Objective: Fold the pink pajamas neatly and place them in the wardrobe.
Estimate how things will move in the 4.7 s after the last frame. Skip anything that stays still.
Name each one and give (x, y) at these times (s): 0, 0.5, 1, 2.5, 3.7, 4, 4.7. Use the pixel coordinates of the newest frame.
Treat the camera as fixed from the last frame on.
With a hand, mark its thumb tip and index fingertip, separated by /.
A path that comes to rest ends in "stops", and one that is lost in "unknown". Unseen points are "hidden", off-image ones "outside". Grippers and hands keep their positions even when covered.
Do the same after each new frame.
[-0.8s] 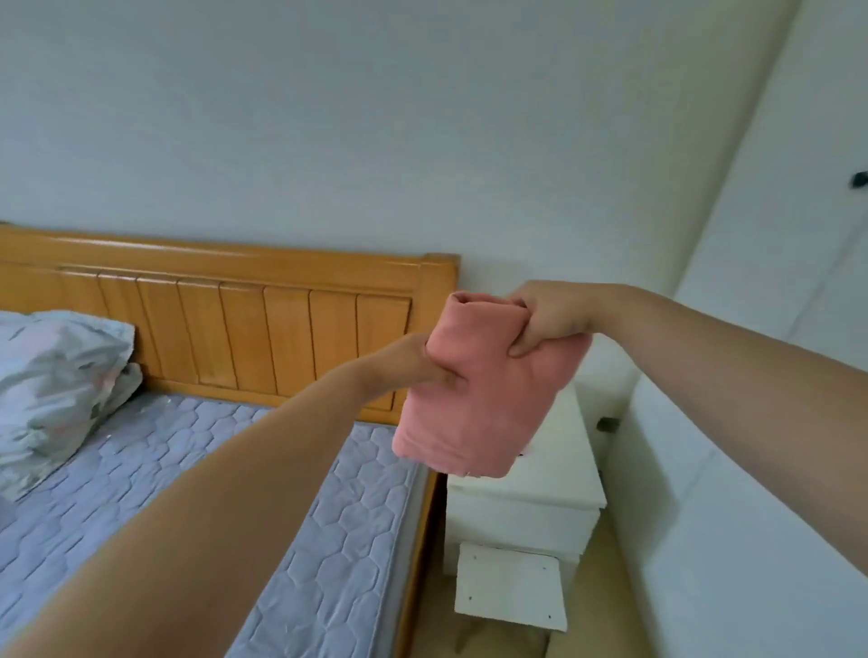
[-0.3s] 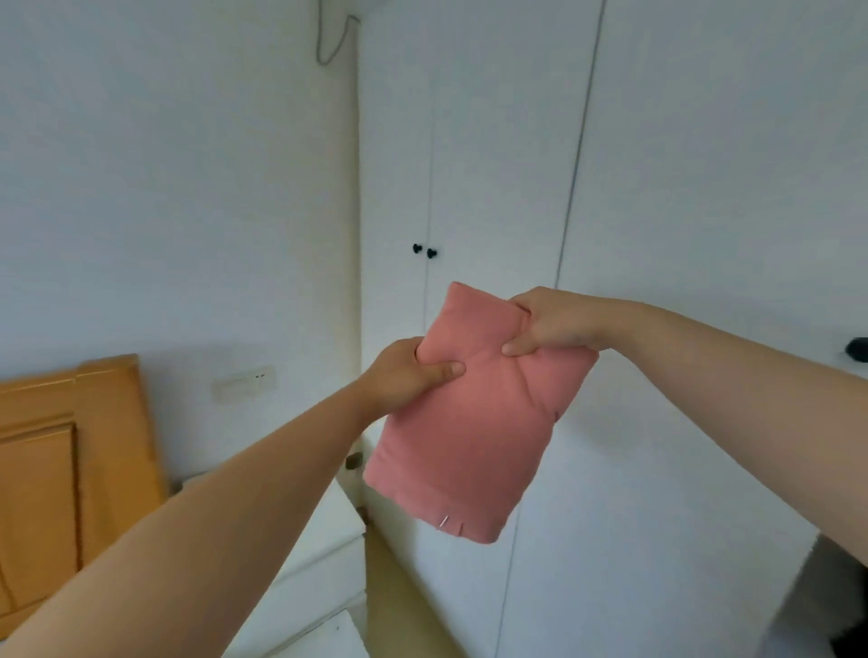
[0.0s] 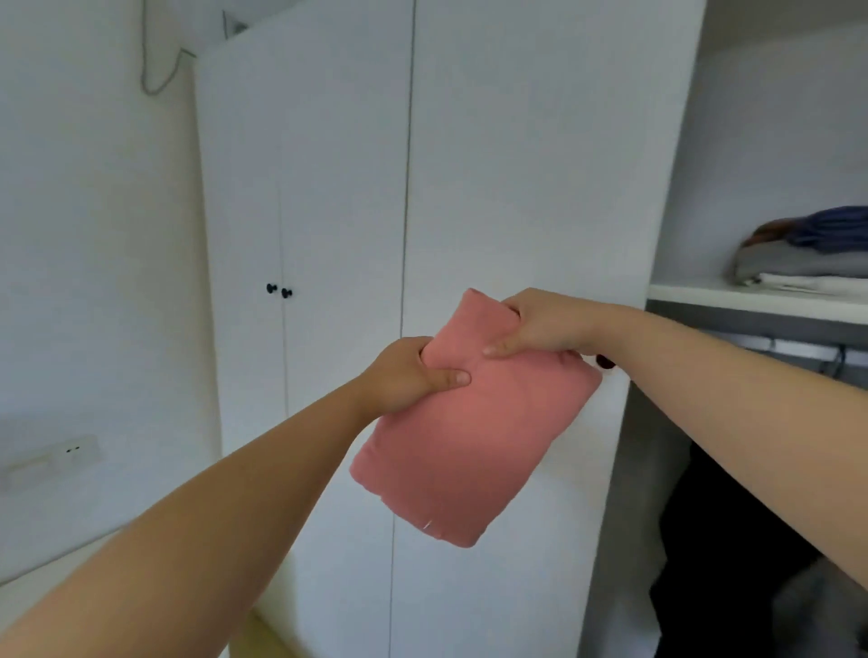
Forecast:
folded pink pajamas: (475, 421) (739, 317) outside outside outside outside outside
left hand: (471, 375)/(465, 362) (726, 249)/(695, 290) (712, 154)/(808, 169) outside (854, 194)/(849, 186) (840, 244)/(840, 230) (761, 336)/(770, 291)
right hand: (475, 355)/(480, 343) (808, 202)/(810, 209) outside outside outside outside outside

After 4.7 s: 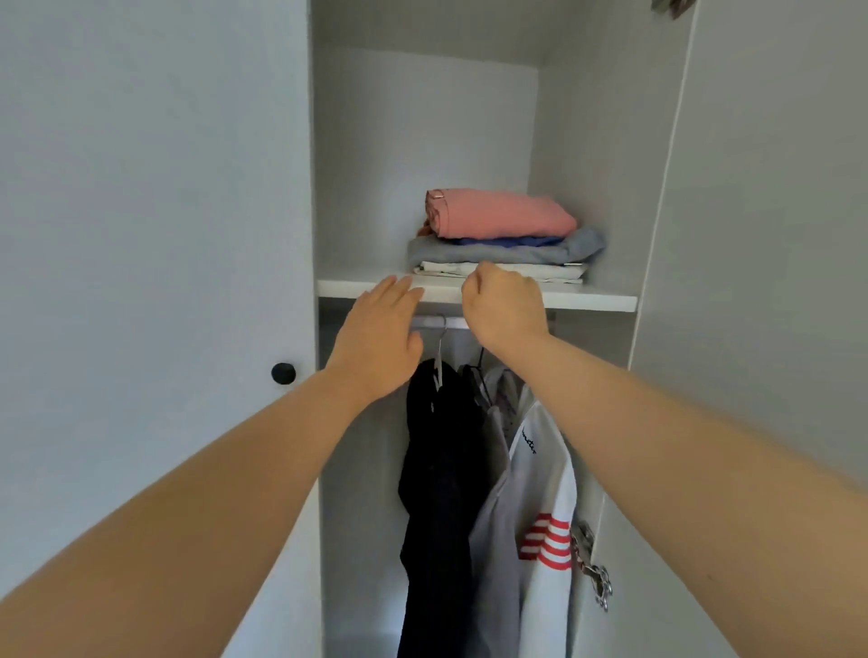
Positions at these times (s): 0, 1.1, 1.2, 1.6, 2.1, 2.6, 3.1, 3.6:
white wardrobe door with black knob: (753, 339) (753, 339) (753, 339) (753, 339) (746, 636) (701, 625) (416, 510) (416, 437)
right hand: (477, 270)/(481, 291) outside outside unknown

